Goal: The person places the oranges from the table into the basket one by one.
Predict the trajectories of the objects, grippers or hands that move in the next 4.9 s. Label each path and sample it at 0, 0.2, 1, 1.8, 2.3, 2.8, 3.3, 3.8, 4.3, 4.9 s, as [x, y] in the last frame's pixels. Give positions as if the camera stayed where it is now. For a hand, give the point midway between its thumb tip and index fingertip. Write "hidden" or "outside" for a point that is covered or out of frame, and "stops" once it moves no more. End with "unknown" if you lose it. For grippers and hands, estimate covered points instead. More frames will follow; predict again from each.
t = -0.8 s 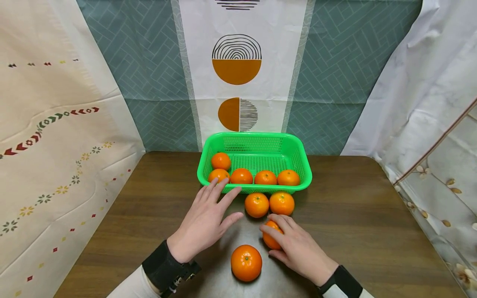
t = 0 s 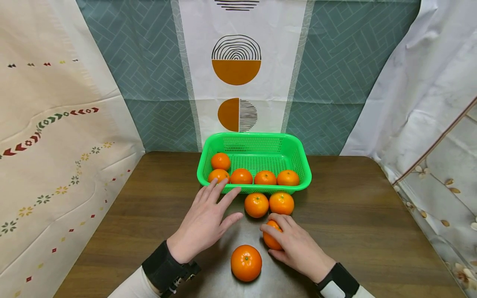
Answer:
orange: [276, 234] [276, 234] [277, 193] [279, 164] [279, 158] [282, 157] [282, 160] stops
left hand: [239, 203] [238, 203] [237, 196] [238, 189] [238, 188] [241, 184] [243, 185] [243, 186] [246, 179] [248, 174]
right hand: [263, 242] [263, 241] [264, 199] [268, 169] [269, 161] [270, 158] [272, 161] stops

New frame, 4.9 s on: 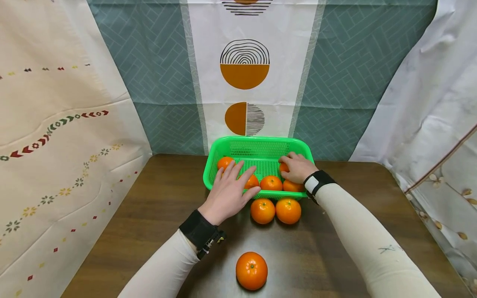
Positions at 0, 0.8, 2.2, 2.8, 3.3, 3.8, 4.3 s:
left hand: [255, 179] [256, 182] [256, 220] [262, 240] [265, 254] [270, 265] [271, 268]
right hand: [278, 168] [278, 169] [273, 218] [276, 226] unknown

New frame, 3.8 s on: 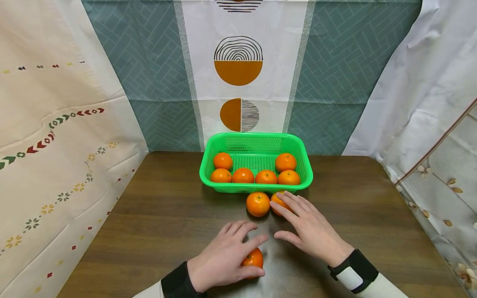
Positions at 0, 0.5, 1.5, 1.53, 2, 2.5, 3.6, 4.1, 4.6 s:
orange: [248, 262] [248, 262] [249, 257] [249, 257] [249, 252] [247, 227] [245, 194] [245, 185] [245, 176]
left hand: [265, 255] [265, 258] [262, 267] [262, 267] [261, 261] [259, 235] [257, 199] [255, 191] [255, 181]

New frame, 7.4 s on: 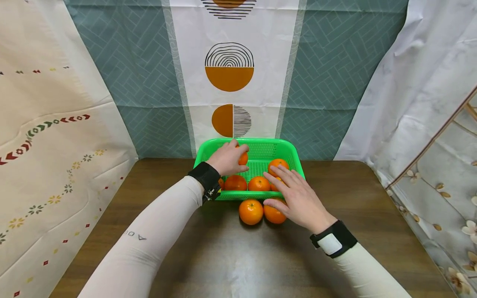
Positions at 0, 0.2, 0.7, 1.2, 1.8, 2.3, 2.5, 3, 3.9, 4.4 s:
orange: [238, 157] [237, 157] [239, 160] [240, 161] [238, 162] [238, 165] [237, 166] stops

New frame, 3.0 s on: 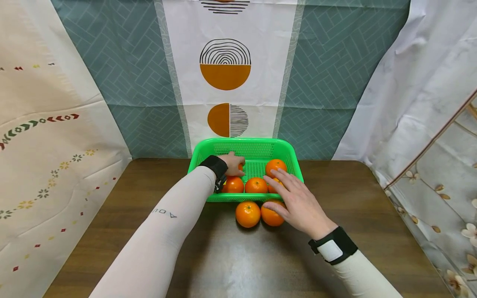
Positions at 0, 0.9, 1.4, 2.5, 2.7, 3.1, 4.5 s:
left hand: [241, 170] [243, 169] [246, 163] [246, 158] [244, 161] [244, 167] [237, 207]

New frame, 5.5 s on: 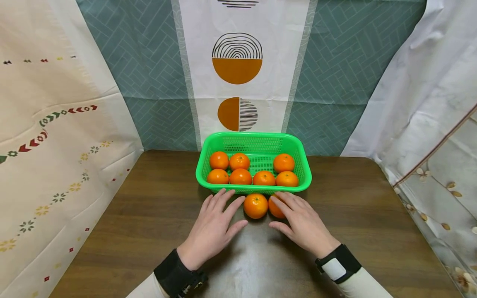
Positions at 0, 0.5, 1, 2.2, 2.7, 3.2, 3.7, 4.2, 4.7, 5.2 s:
orange: [280, 206] [280, 206] [281, 207] [284, 215] stops

